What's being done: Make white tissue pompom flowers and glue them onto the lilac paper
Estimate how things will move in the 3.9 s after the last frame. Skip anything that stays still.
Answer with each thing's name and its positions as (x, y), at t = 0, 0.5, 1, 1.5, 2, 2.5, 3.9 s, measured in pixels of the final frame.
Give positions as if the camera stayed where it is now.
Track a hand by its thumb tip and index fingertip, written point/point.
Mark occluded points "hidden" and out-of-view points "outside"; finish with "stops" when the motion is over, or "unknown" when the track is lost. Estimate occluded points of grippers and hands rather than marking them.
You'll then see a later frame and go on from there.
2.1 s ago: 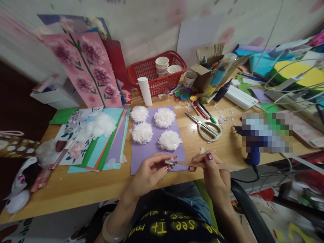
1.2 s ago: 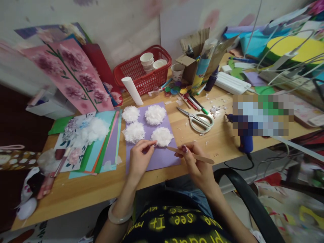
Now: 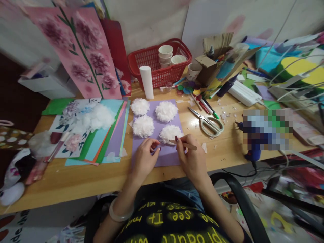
wooden craft stick: (182, 144) (197, 149) (220, 156) (220, 156) (198, 153) (184, 151) (188, 154)
small white tissue piece: hidden hidden hidden (97, 116) (139, 140) (152, 146) (159, 152)
left hand: (156, 149)/(159, 145) (155, 149)/(159, 147) (92, 124)/(95, 121) (97, 115)/(96, 117) (135, 133)/(133, 133) (146, 142)/(147, 141) (159, 153)/(161, 147)
right hand: (178, 140)/(178, 147) (193, 142)/(192, 150) (220, 145)/(212, 151) (219, 146)/(211, 150) (201, 145)/(191, 151) (187, 144)/(178, 152) (192, 148)/(182, 155)

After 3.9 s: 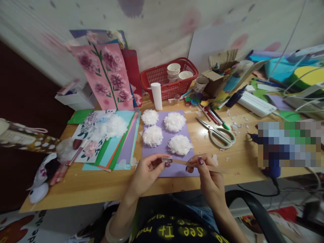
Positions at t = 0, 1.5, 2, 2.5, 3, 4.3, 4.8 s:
wooden craft stick: (197, 165) (209, 170) (220, 169) (206, 165) (201, 161) (219, 173) (195, 173)
small white tissue piece: (168, 161) (170, 161) (174, 154) (178, 149) (180, 148) hidden hidden
small white tissue piece: hidden hidden hidden (145, 166) (145, 166) (141, 169) (161, 169)
left hand: (168, 162)/(170, 157) (171, 158)/(168, 159) (174, 155)/(174, 151) (176, 148)/(178, 142) (175, 147)/(179, 142) (135, 163)/(137, 162) (159, 164)/(157, 162)
right hand: (200, 159)/(191, 166) (211, 163)/(204, 170) (218, 162)/(209, 167) (202, 161)/(199, 159) (197, 157)/(194, 155) (214, 164)/(215, 160) (192, 165)/(188, 160)

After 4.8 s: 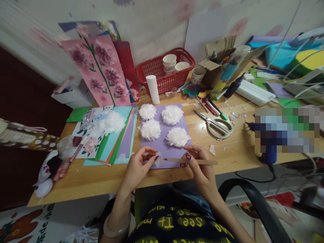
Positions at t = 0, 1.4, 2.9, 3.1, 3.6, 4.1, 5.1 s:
wooden craft stick: (191, 161) (197, 158) (196, 152) (195, 151) (190, 147) (209, 156) (252, 164)
small white tissue piece: (158, 160) (168, 159) (174, 142) (174, 141) hidden hidden hidden
left hand: (156, 156)/(155, 154) (169, 159)/(166, 148) (172, 143)/(169, 135) (171, 143)/(169, 134) (160, 152)/(166, 149) (165, 153)/(168, 150) (183, 177)/(178, 182)
right hand: (188, 154)/(184, 150) (197, 149)/(194, 146) (193, 150)/(193, 143) (192, 148)/(191, 141) (187, 144)/(185, 137) (208, 147)/(208, 144) (251, 160)/(244, 161)

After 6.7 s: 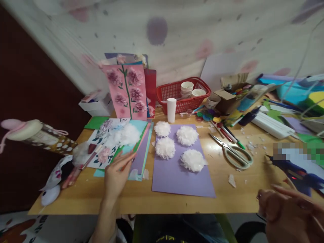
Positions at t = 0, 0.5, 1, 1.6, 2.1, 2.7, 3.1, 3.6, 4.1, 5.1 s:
wooden craft stick: hidden hidden (254, 199) (217, 206) (206, 193) (200, 191) (214, 203) (240, 203) (244, 205) (228, 213)
small white tissue piece: hidden hidden (153, 159) (189, 175) (187, 169) hidden hidden hidden hidden hidden
small white tissue piece: hidden hidden hidden hidden hidden hidden hidden hidden (122, 147) (196, 178)
left hand: (131, 160)/(136, 154) (122, 137)/(124, 137) (150, 156)/(151, 154) (186, 174)/(188, 177) (179, 173)/(185, 170) (178, 173)/(183, 176) (171, 173)/(175, 173) (119, 148)/(120, 143) (118, 145)/(120, 145) (191, 176)/(192, 180)

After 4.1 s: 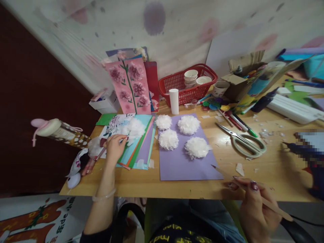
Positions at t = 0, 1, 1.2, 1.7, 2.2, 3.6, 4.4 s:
wooden craft stick: (251, 192) (233, 199) (224, 188) (215, 176) (212, 175) (270, 207) (229, 181)
lilac paper with white pompom flowers: (186, 146) (186, 146) (186, 146) (186, 146) (185, 146) (184, 145) (178, 146)
small white tissue piece: (129, 140) (201, 167) (200, 162) hidden hidden hidden hidden
left hand: (125, 138)/(127, 139) (195, 165)/(196, 168) (197, 163)/(196, 165) (184, 167)/(183, 156) (184, 168)/(183, 157) (170, 175)/(172, 161) (157, 171)/(165, 162)
right hand: (249, 182)/(238, 182) (231, 194)/(221, 194) (223, 183)/(215, 187) (213, 173)/(206, 174) (209, 172)/(203, 172) (272, 195)/(266, 181) (225, 168)/(219, 168)

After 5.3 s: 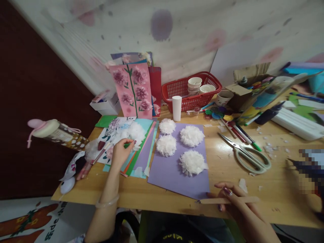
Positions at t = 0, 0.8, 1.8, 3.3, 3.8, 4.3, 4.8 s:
wooden craft stick: (228, 200) (237, 203) hidden (237, 190) (241, 192) (239, 194) (240, 197)
small white tissue piece: hidden (130, 143) (160, 164) (198, 182) (198, 181) (199, 184) (201, 185)
left hand: (134, 142)/(134, 143) (129, 142)/(131, 143) (160, 159)/(156, 157) (203, 182)/(195, 182) (200, 182)/(196, 181) (202, 184)/(199, 180) (198, 178)/(200, 183)
right hand: (224, 185)/(217, 186) (232, 190)/(225, 192) unknown

